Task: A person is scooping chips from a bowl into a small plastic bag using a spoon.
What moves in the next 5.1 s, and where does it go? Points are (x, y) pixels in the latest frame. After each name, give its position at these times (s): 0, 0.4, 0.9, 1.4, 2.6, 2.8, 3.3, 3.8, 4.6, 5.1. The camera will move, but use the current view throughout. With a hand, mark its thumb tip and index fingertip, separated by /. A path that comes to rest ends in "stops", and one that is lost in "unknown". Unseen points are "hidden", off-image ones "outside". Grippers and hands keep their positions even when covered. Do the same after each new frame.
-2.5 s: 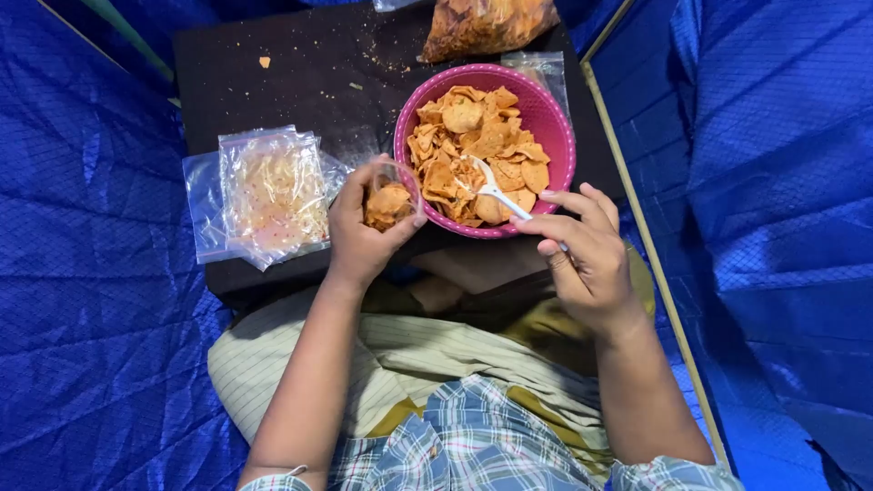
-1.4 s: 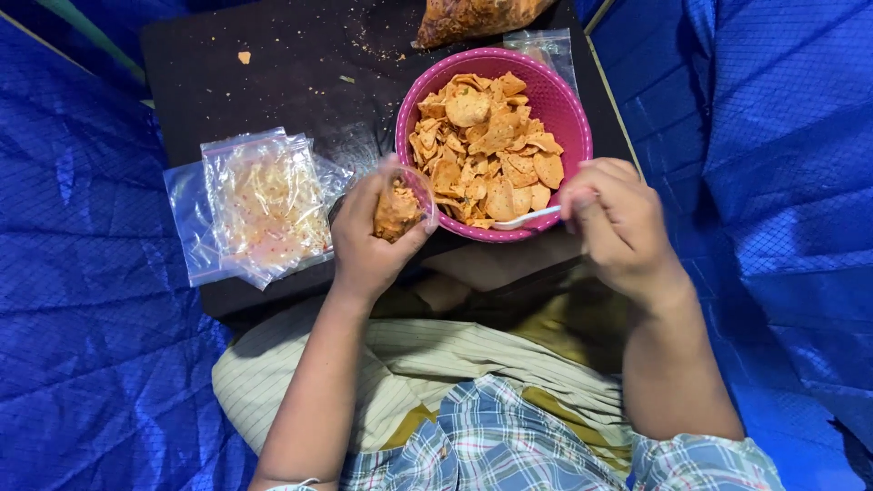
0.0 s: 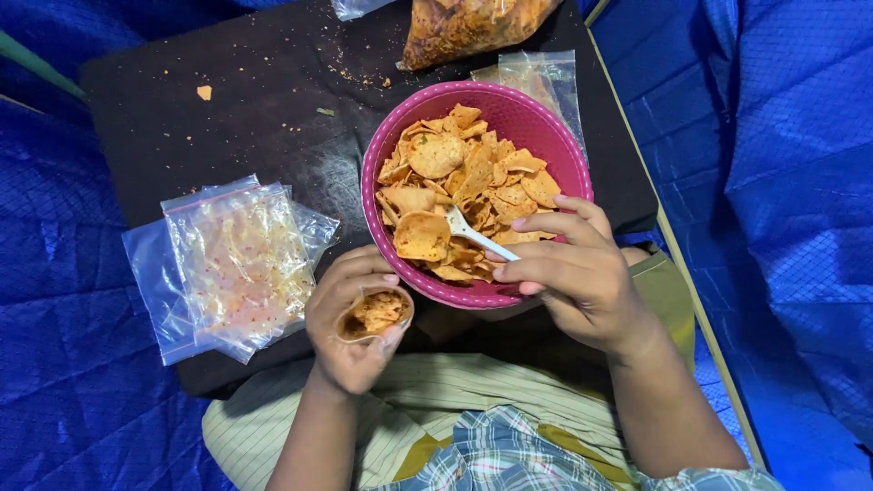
white plastic spoon: (477, 239) (504, 223) (504, 214) (521, 250) (391, 311) (466, 298) (468, 294) (430, 271) (498, 279) (488, 290)
small clear plastic bag of chips: (374, 314) (361, 296) (364, 291) (357, 296) (345, 292) (346, 285) (351, 284) (354, 285) (352, 286) (355, 293)
left hand: (402, 334)/(393, 282) (376, 305)/(367, 261) (380, 310)/(370, 251) (378, 301)/(357, 249) (402, 296)/(315, 239) (401, 303)/(319, 232) (396, 290)/(328, 232) (403, 290)/(340, 236) (404, 294)/(331, 239) (409, 325)/(328, 244)
right hand: (522, 294)/(496, 281) (580, 270)/(538, 258) (584, 246)/(541, 242) (613, 280)/(562, 270) (466, 379)/(435, 352) (558, 354)/(527, 328) (499, 259)/(498, 280) (444, 300)/(434, 291) (544, 354)/(519, 320) (542, 367)/(514, 333)

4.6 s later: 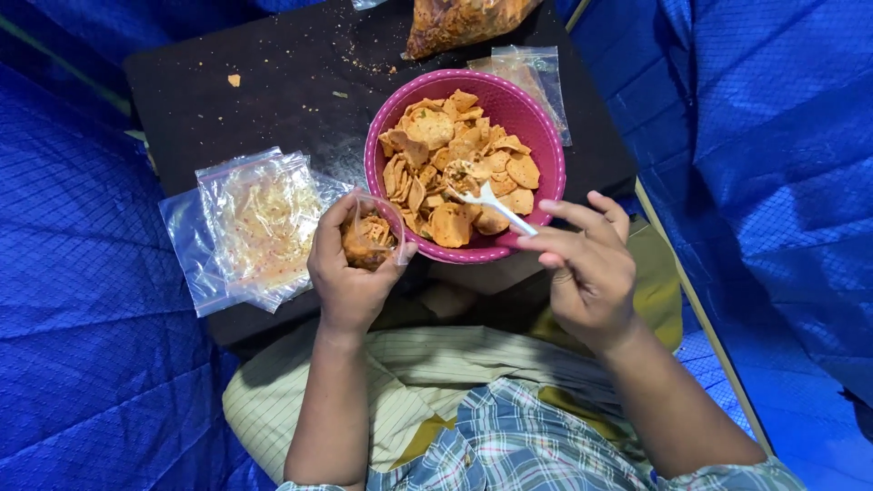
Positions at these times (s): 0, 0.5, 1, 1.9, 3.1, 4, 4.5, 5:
white plastic spoon: (501, 209) (493, 214) (476, 204) (457, 246) (438, 232) (527, 201) (481, 232) (446, 210)
left hand: (417, 243)/(353, 194) (422, 268)/(350, 198) (425, 276)/(351, 199) (426, 263)/(353, 195) (417, 245)/(378, 203) (411, 243)/(373, 202) (415, 242)/(374, 202) (415, 242)/(378, 207)
right hand: (543, 264)/(520, 248) (542, 271)/(517, 256) (544, 259)/(517, 242) (500, 302)/(491, 282) (452, 251)/(452, 248) (568, 224)/(548, 213) (521, 247)/(503, 242) (468, 235)/(458, 231)

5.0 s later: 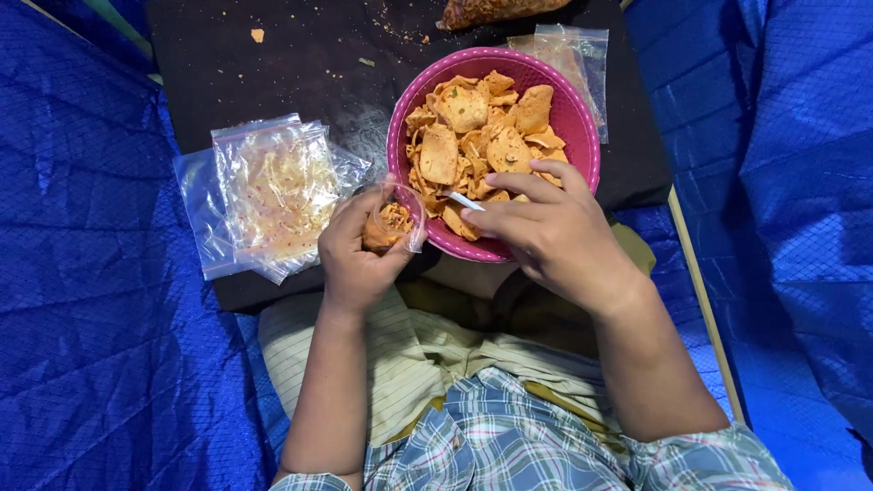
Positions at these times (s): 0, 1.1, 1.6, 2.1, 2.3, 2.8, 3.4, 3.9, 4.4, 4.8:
white plastic spoon: (464, 202) (502, 234) (454, 215) (521, 257) (516, 253) (482, 213) (465, 199) (508, 210) (468, 261) (536, 269)
left hand: (428, 230)/(394, 190) (432, 249)/(375, 173) (432, 257)/(372, 176) (431, 254)/(377, 178) (430, 254)/(378, 178) (432, 249)/(390, 187) (432, 246)/(393, 193) (429, 243)/(392, 190) (436, 254)/(388, 184) (435, 258)/(393, 186)
right hand: (484, 230)/(474, 225) (546, 292)/(528, 275) (509, 274)/(483, 258) (593, 284)/(555, 262) (575, 269)/(546, 260) (513, 236)/(502, 228) (489, 241)/(478, 233) (542, 263)/(527, 251) (508, 308)/(498, 294) (576, 251)/(568, 259)

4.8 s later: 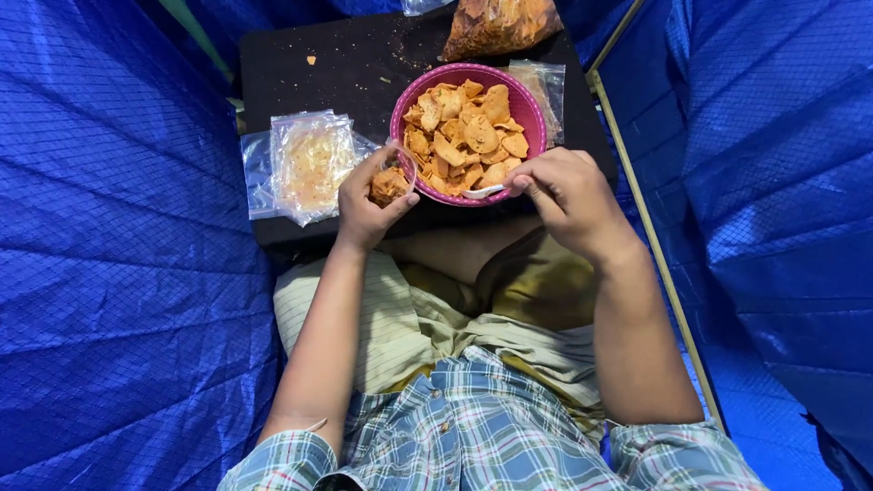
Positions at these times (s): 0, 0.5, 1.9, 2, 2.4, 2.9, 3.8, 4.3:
white plastic spoon: (488, 191) (442, 171) (487, 162) (493, 156) (465, 157) (427, 162) (494, 163) (493, 163)
right hand: (514, 173)/(512, 186) (452, 179)/(452, 179) (517, 203)/(509, 197) (523, 196)/(515, 191) (502, 199)/(490, 194) (471, 202)/(455, 194) (528, 163)/(521, 152) (520, 145)/(507, 161)

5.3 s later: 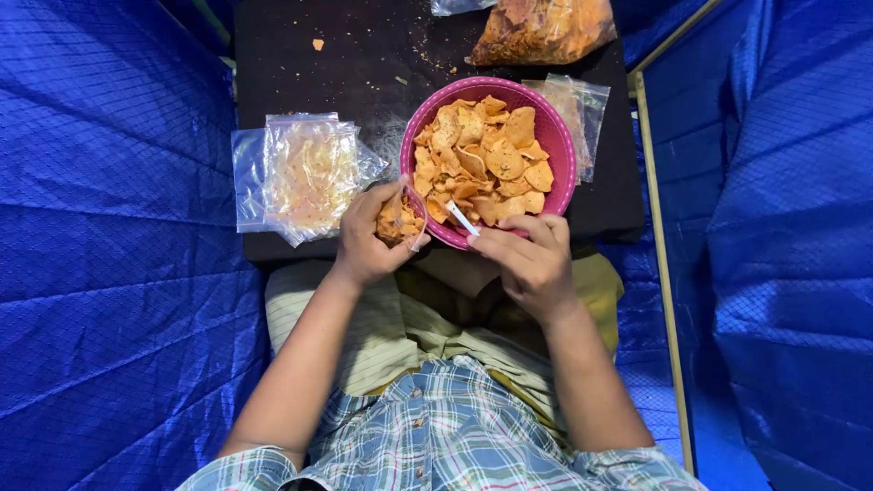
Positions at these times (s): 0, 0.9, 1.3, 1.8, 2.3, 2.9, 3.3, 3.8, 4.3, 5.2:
white plastic spoon: (461, 218) (495, 210) (500, 224) (472, 218) (503, 223) (476, 215) (458, 215) (505, 236) (481, 226) (463, 220)
right hand: (487, 248)/(471, 243) (523, 270)/(509, 259) (529, 278)/(516, 267) (508, 283)/(492, 268) (540, 275)/(523, 262) (499, 230)/(490, 228) (483, 250)/(472, 243) (545, 225)/(535, 234) (503, 200)/(499, 216) (481, 241)/(465, 243)

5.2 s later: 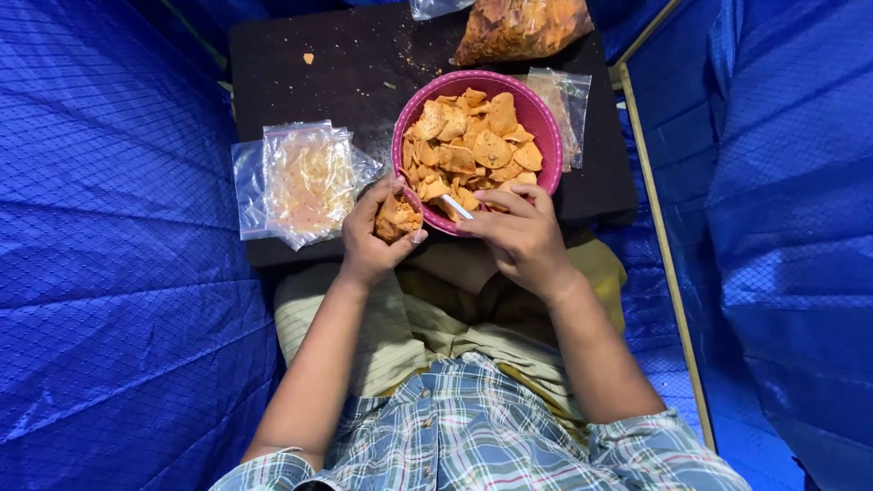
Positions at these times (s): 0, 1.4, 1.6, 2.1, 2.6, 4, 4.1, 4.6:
white plastic spoon: (456, 207) (487, 201) (473, 210) (426, 224) (507, 208) (471, 209) (478, 208) (499, 194)
right hand: (475, 227)/(460, 230) (520, 247)/(498, 247) (511, 262)/(489, 260) (476, 278)/(454, 271) (565, 222)/(547, 230) (506, 236)/(484, 229) (515, 240)/(493, 232) (549, 243)/(520, 235)

